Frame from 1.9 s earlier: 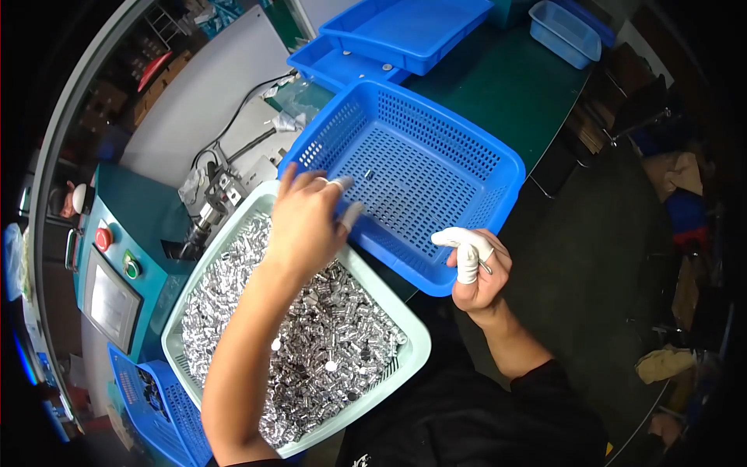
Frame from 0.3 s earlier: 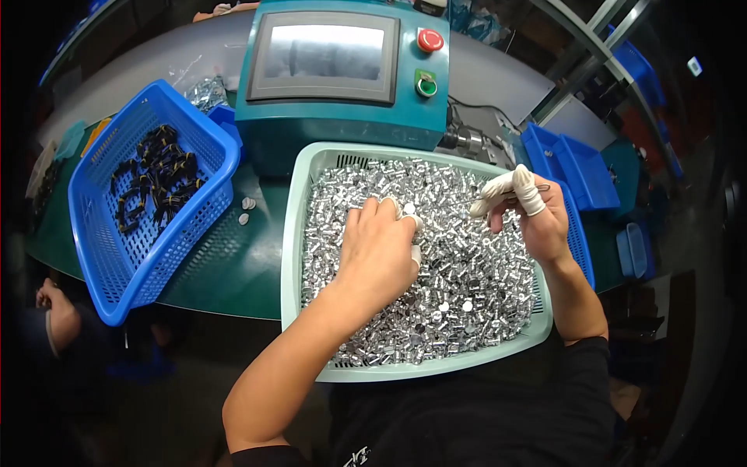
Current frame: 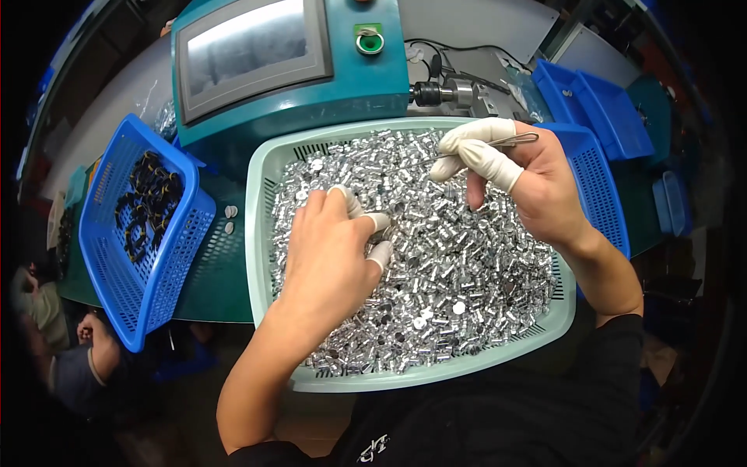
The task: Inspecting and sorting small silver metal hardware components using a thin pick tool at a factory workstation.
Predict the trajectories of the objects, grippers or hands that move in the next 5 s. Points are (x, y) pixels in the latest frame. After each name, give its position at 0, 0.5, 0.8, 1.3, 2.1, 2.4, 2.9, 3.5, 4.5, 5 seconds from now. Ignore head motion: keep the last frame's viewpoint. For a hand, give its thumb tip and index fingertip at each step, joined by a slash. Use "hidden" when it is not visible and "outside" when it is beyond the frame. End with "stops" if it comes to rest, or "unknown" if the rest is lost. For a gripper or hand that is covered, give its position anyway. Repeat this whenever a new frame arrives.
thin metal pick tool with looped end: (476, 148) (456, 141) (448, 183) (472, 206) (467, 231) (447, 234) (209, 201) (199, 225) (154, 294) (182, 309)
small silver metal fitting: hidden hidden (342, 232) (355, 231) (348, 238) (338, 251) (202, 258) (203, 264) (177, 303) (176, 309)
left hand: (380, 247)/(381, 216) (370, 253)/(378, 220) (350, 257)/(344, 217) (364, 254)/(352, 212) (368, 257)/(356, 216) (357, 265)/(346, 229) (220, 267)/(199, 243) (215, 264)/(200, 256) (190, 313)/(168, 293) (190, 331)/(164, 302)
right hand: (472, 146)/(444, 149) (451, 141)/(424, 144) (478, 169)/(435, 186) (529, 228)/(459, 211) (494, 260)/(458, 235) (466, 266)/(431, 242) (213, 218)/(188, 209) (180, 214)/(184, 231) (153, 317)/(153, 268) (221, 362)/(164, 313)

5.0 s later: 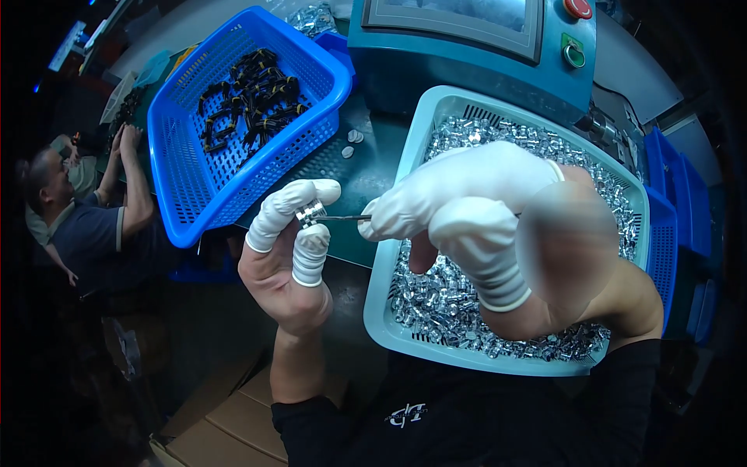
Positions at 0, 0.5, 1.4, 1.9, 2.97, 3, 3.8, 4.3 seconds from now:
thin metal pick tool with looped end: (426, 216) (432, 254) (535, 55) (467, 243) (442, 297) (442, 299) (479, 344) (450, 298)
small silver metal fitting: (310, 214) (332, 213) (298, 208) (326, 211) (354, 229) (354, 229) (331, 222) (318, 218)
left hand: (321, 247)/(294, 199) (340, 236)/(321, 195) (314, 209)/(291, 185) (360, 207)/(323, 171) (370, 217)/(350, 190) (370, 218)/(350, 191) (349, 181)/(330, 156) (363, 209)/(313, 180)
right hand: (448, 302)/(387, 211) (418, 288)/(378, 245) (667, 49)/(572, 26) (518, 299)/(463, 209) (447, 406)/(431, 295) (446, 408)/(431, 297) (461, 414)/(470, 326) (444, 375)/(427, 298)

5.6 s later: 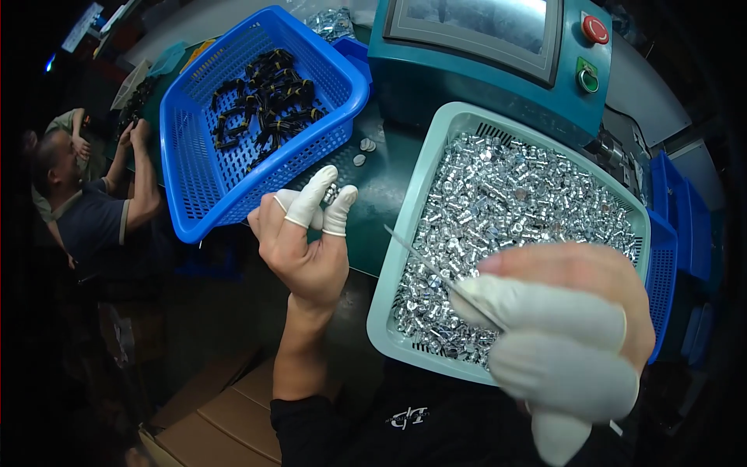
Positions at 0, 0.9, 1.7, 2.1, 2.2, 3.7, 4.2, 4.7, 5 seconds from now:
thin metal pick tool with looped end: (496, 327) (434, 298) (434, 311) (459, 287) (484, 279) (449, 349) (478, 309) (441, 352) (441, 348)
small silver metal fitting: (330, 194) (337, 223) (348, 234) (342, 190) (331, 195) hidden (309, 231) (325, 248) (327, 251)
left hand: (353, 188)/(330, 161) (376, 217)/(331, 184) (382, 226)/(344, 197) (365, 192)/(346, 166) (354, 190)/(333, 166) (358, 204)/(340, 179) (285, 238)/(330, 205) (270, 247)/(360, 236) (276, 251)/(362, 239)
right hand: (463, 387)/(468, 298) (424, 371)/(418, 293) (418, 369)/(422, 295) (436, 333)/(441, 277) (458, 317)/(447, 271) (420, 403)/(438, 334) (465, 364)/(455, 315) (441, 442)/(430, 357) (437, 437)/(428, 352)

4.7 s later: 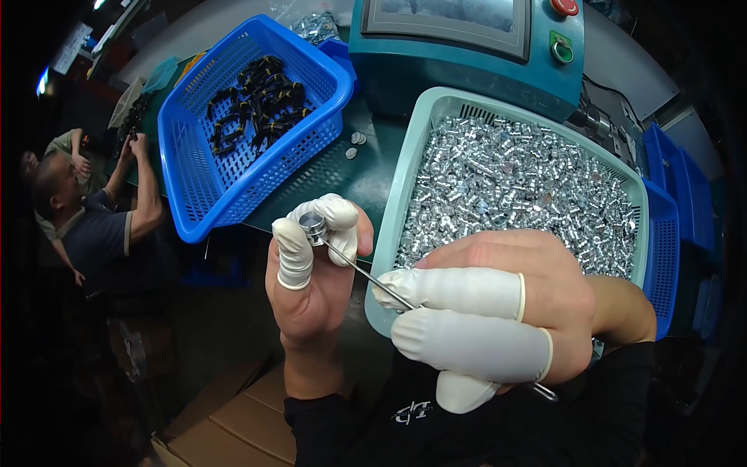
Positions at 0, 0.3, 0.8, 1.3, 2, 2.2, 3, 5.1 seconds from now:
thin metal pick tool with looped end: (423, 313) (424, 310) (419, 311) (427, 279) (670, 192) (665, 207) (668, 264) (668, 267)
small silver metal fitting: (313, 228) (315, 231) (325, 238) (334, 246) (306, 221) (381, 188) (601, 190) (603, 339)
left hand: (262, 229)/(345, 215) (268, 232)/(347, 218) (288, 244)/(348, 225) (333, 274)/(353, 227) (306, 254)/(314, 188) (402, 205)/(376, 154) (592, 220)/(608, 158) (592, 344)/(625, 324)
right hand: (433, 413)/(410, 316) (429, 408)/(409, 313) (426, 414)/(403, 312) (441, 343)/(404, 279) (699, 203)/(654, 172) (682, 213)/(653, 192) (678, 275)/(664, 257) (672, 276)/(668, 253)

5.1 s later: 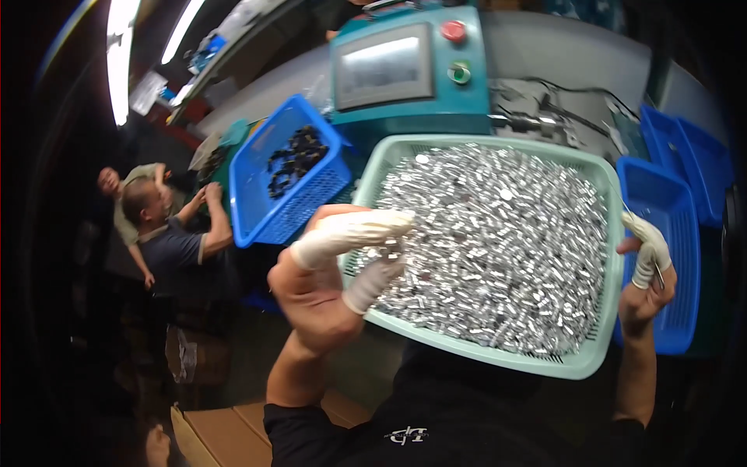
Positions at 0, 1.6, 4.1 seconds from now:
thin metal pick tool with looped end: (642, 243) hidden (407, 182)
small silver metal fitting: (391, 246) hidden (364, 198)
left hand: (411, 266)/(395, 227) (344, 189)/(352, 174) (353, 188)/(374, 193)
right hand: (650, 252)/(640, 227) (654, 220)/(652, 198) (424, 187)/(412, 176)

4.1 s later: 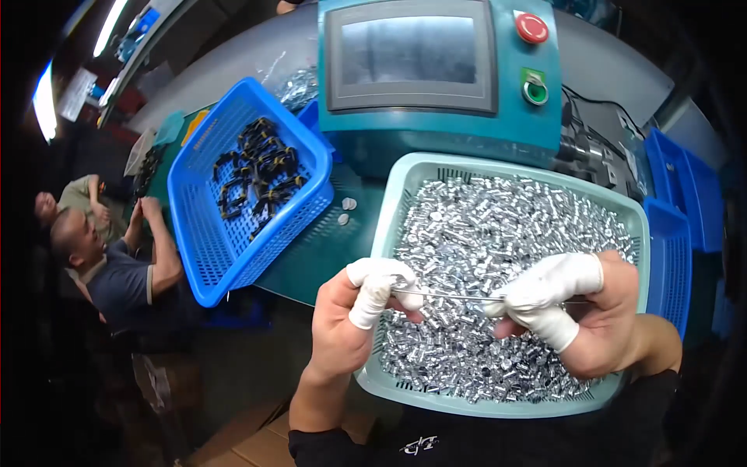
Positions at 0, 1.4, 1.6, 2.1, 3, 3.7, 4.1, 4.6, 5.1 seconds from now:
thin metal pick tool with looped end: (496, 300) (536, 302) (523, 296) (509, 294) (513, 297) (596, 256) (627, 267) (618, 280) (618, 277)
small silver metal fitting: (394, 291) (481, 292) (470, 281) (460, 285) hidden (295, 330) (347, 348) (415, 348) (456, 358)
left hand: (378, 282)/(403, 275) (466, 303)/(470, 284) (458, 299)/(460, 281) (444, 294)/(444, 288) (317, 283)/(315, 293) (283, 337)/(305, 324) (364, 366)/(336, 339) (434, 347)/(406, 340) (461, 368)/(452, 341)
right hand: (520, 308)/(511, 298) (545, 313)/(511, 296) (537, 308)/(503, 293) (520, 302)/(490, 291) (503, 299)/(481, 286) (596, 264)/(588, 246) (629, 278)/(624, 260) (617, 286)/(613, 269) (618, 286)/(614, 271)

